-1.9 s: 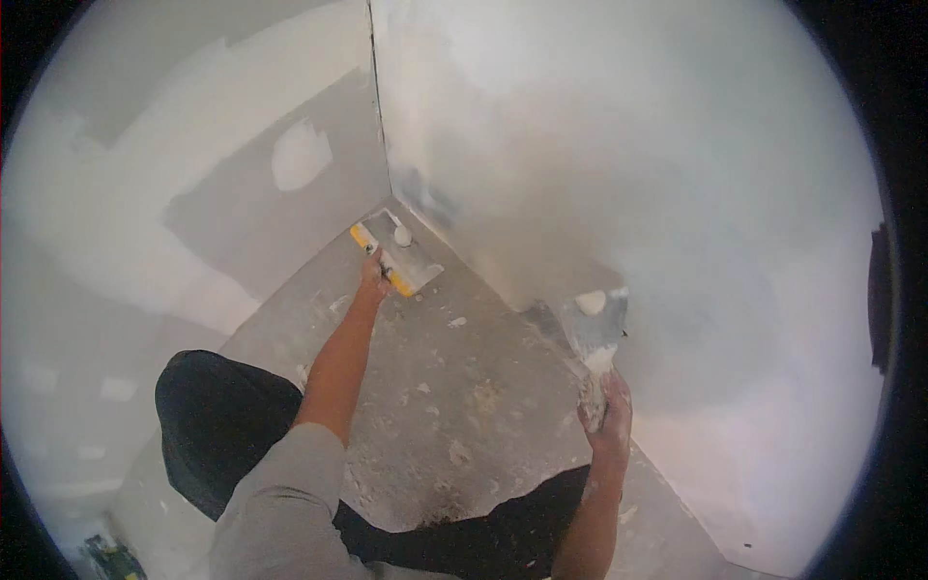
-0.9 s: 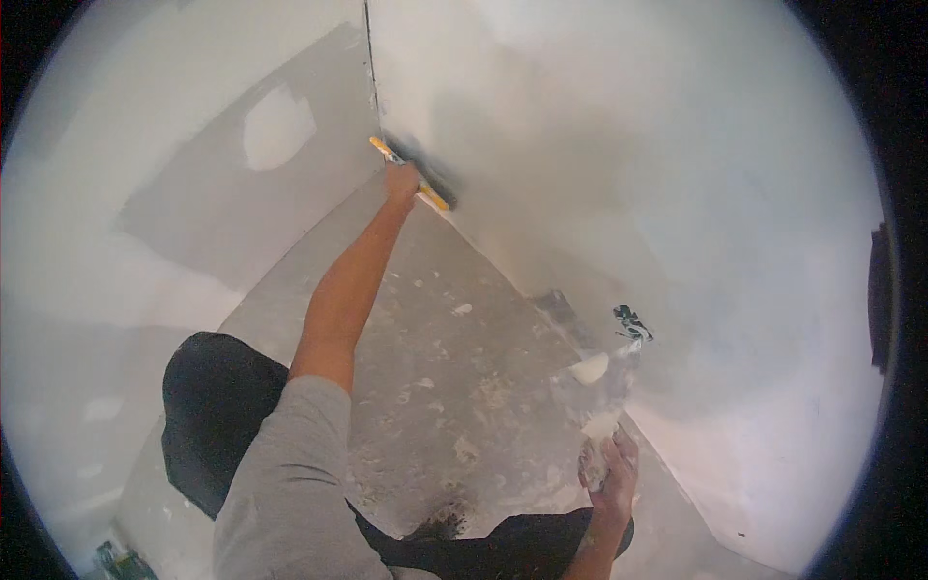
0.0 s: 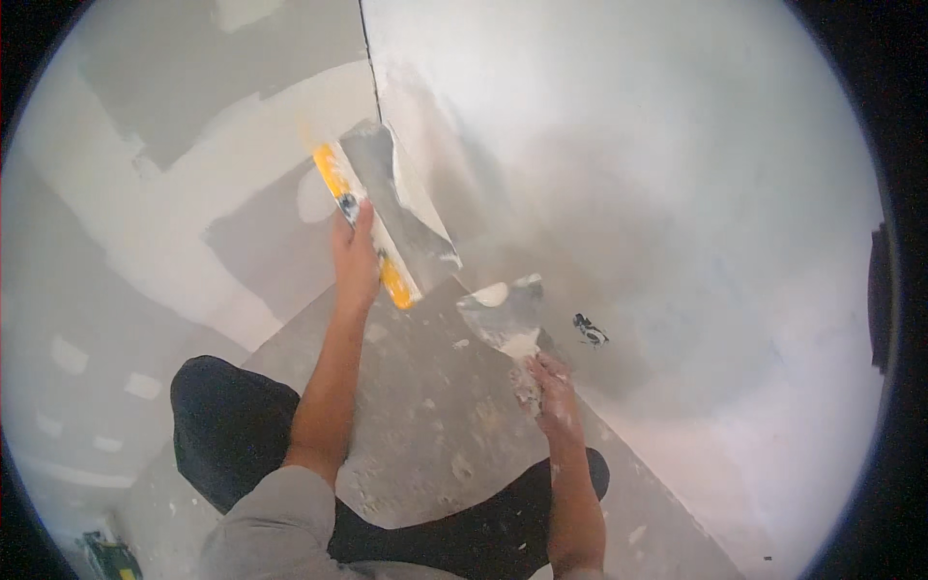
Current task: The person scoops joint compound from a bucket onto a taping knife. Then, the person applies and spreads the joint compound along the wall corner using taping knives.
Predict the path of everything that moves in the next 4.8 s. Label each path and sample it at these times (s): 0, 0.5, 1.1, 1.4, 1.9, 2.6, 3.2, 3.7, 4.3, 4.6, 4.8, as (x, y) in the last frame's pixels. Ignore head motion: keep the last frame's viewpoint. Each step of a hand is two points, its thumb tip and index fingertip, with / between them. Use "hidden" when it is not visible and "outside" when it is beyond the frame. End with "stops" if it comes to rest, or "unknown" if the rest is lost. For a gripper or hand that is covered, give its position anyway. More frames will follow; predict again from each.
wide taping knife with yellow handle: (386, 213) (494, 321) (421, 286) (402, 289) (409, 287) (426, 198) (318, 235) (453, 372) (393, 325) (362, 300) (375, 288)
small metal putty knife: (509, 325) (574, 277) (538, 334) (553, 349) (551, 402) (545, 411) (503, 363) (547, 273) (546, 352) (550, 359) (562, 398)
left hand: (362, 198)/(367, 189) (473, 310)/(468, 297) (392, 266)/(408, 276) (385, 275)/(394, 275) (403, 276)/(403, 277) (429, 179)/(431, 183) (283, 226)/(292, 211) (430, 366)/(425, 340) (354, 311)/(379, 316) (347, 287)/(353, 287) (367, 273)/(366, 272)
right hand: (533, 358)/(525, 353) (584, 325)/(572, 320) (554, 368)/(560, 344) (560, 380)/(572, 367) (564, 438)/(574, 422) (566, 442)/(576, 423) (547, 393)/(535, 390) (579, 343)/(576, 335) (557, 380)/(565, 348) (565, 397)/(579, 373) (576, 428)/(588, 411)

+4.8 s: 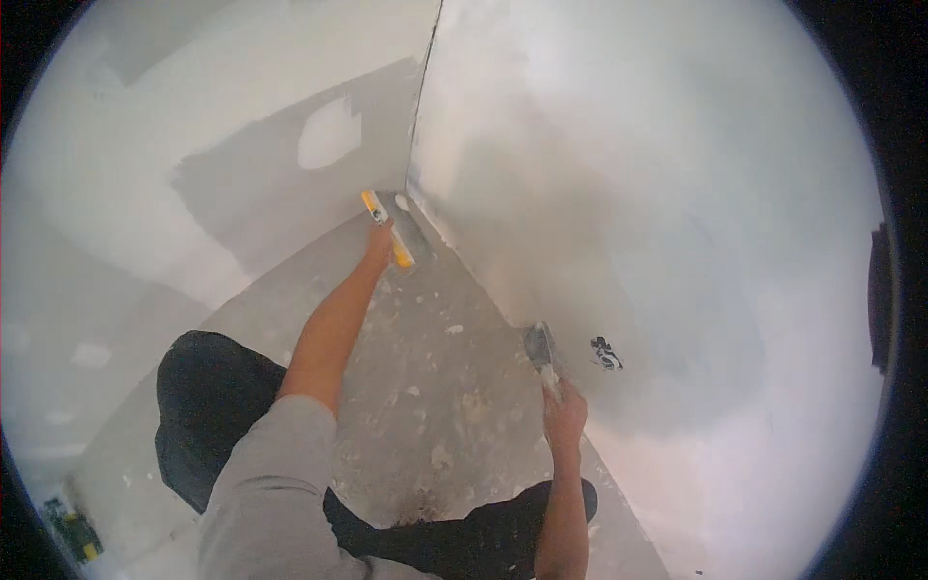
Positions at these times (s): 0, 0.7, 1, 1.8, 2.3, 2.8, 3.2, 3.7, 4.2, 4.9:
wide taping knife with yellow handle: (396, 228) (418, 211) (431, 188) (389, 233) (489, 284) (410, 263) (403, 240) (401, 234) (418, 208) (458, 30)
small metal putty knife: (544, 358) (534, 383) (525, 384) (521, 334) (568, 222) (539, 324) (522, 353) (517, 356) (509, 362) (516, 348)
left hand: (395, 213)/(390, 211) (422, 203)/(411, 198) (438, 179)/(416, 170) (368, 238)/(373, 229) (467, 293)/(462, 272) (383, 252)/(395, 254) (384, 227)/(389, 228) (395, 222)/(392, 227) (423, 198)/(410, 198) (456, 16)/(443, 16)
right hand: (550, 384)/(560, 374) (543, 404)/(550, 392) (534, 407)/(540, 394) (540, 363)/(535, 361) (572, 281)/(562, 277) (534, 346)/(546, 329) (531, 374)/(535, 368) (525, 382)/(529, 380) (520, 386)/(522, 383) (527, 373)/(529, 375)

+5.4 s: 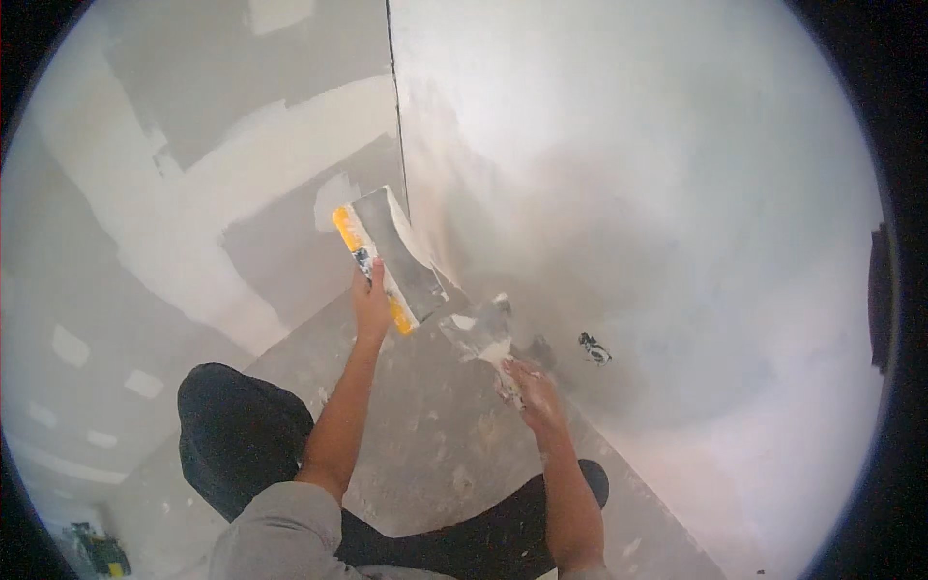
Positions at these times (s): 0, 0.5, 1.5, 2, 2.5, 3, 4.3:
wide taping knife with yellow handle: (390, 260) (451, 302) (374, 171) (355, 155) (345, 241) (354, 157) (373, 243)
small metal putty knife: (486, 335) (519, 270) (496, 361) (465, 372) (490, 343) (493, 359) (470, 340)
left hand: (378, 258)/(382, 254) (429, 297)/(427, 293) (375, 184)/(363, 173) (368, 177)/(353, 154) (351, 248)/(343, 242) (362, 169)/(349, 155) (350, 245)/(343, 230)
right hand: (516, 358)/(509, 361) (521, 313)/(514, 318) (490, 376)/(502, 362) (470, 397)/(481, 388) (491, 383)/(503, 379) (502, 386)/(509, 389) (499, 371)/(493, 373)

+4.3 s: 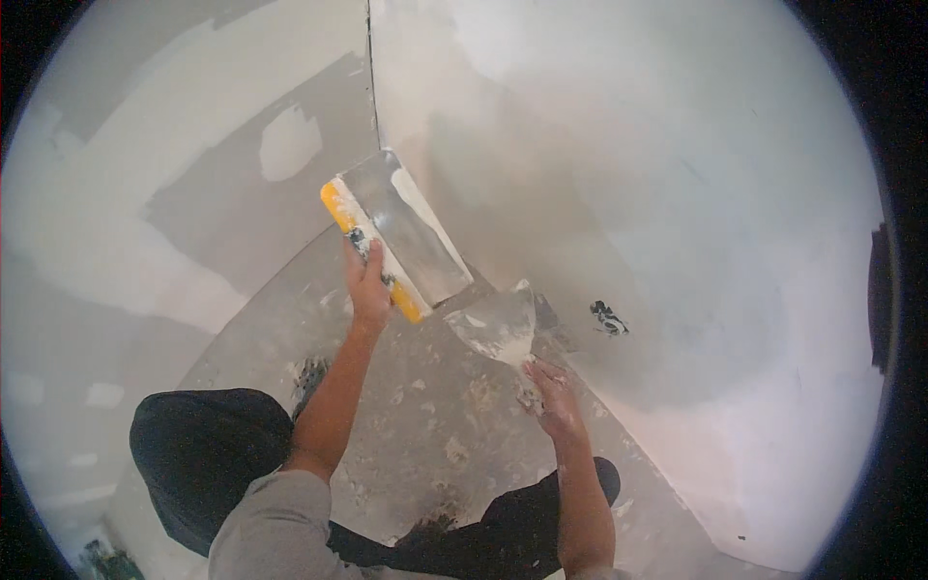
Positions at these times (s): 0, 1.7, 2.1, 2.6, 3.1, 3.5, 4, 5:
wide taping knife with yellow handle: (396, 235) (496, 144) (511, 323) (440, 296) (384, 241) (466, 309) (365, 182) (456, 199)
small metal putty knife: (500, 331) (565, 347) (616, 327) (469, 311) (505, 321) (528, 284) (548, 305) (548, 338)
left hand: (373, 241)/(361, 221) (492, 175)/(474, 132) (507, 333)/(500, 311) (420, 277)/(437, 282) (376, 246)/(369, 226) (451, 309)/(437, 283) (375, 201)/(361, 187) (463, 226)/(450, 195)
right hand: (532, 362)/(523, 362) (584, 380)/(571, 372) (612, 368)/(597, 347) (508, 351)/(516, 324) (531, 353)/(528, 349) (538, 329)/(526, 323) (561, 344)/(553, 334) (562, 368)/(553, 361)

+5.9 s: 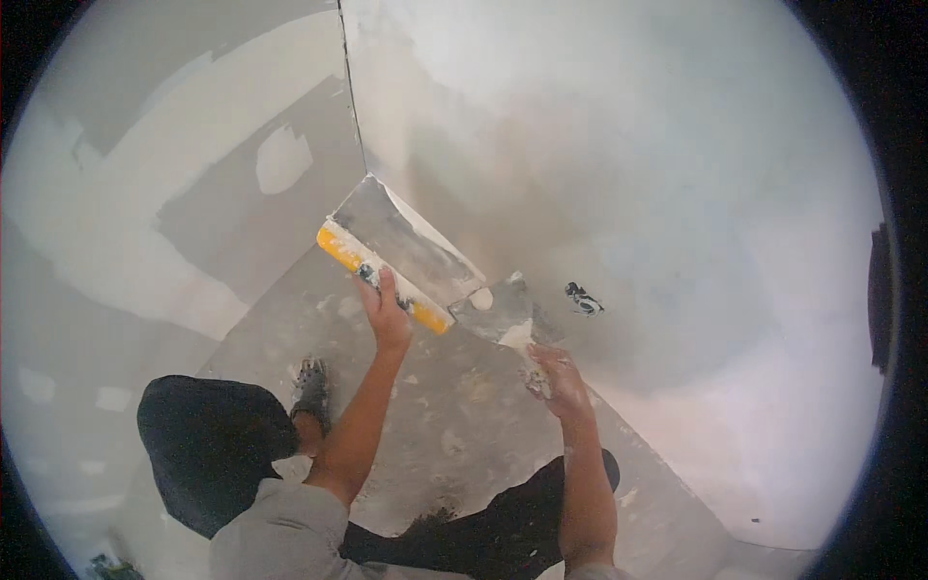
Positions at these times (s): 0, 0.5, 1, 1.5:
wide taping knife with yellow handle: (400, 255) (407, 290) (356, 158) (448, 182)
small metal putty knife: (502, 318) (550, 278) (531, 315) (536, 327)
left hand: (380, 267)/(364, 251) (403, 292)/(380, 281) (365, 169)/(353, 154) (447, 213)/(434, 179)
right hand: (531, 347)/(522, 349) (565, 322)/(553, 315) (549, 341)/(537, 340) (551, 352)/(540, 350)

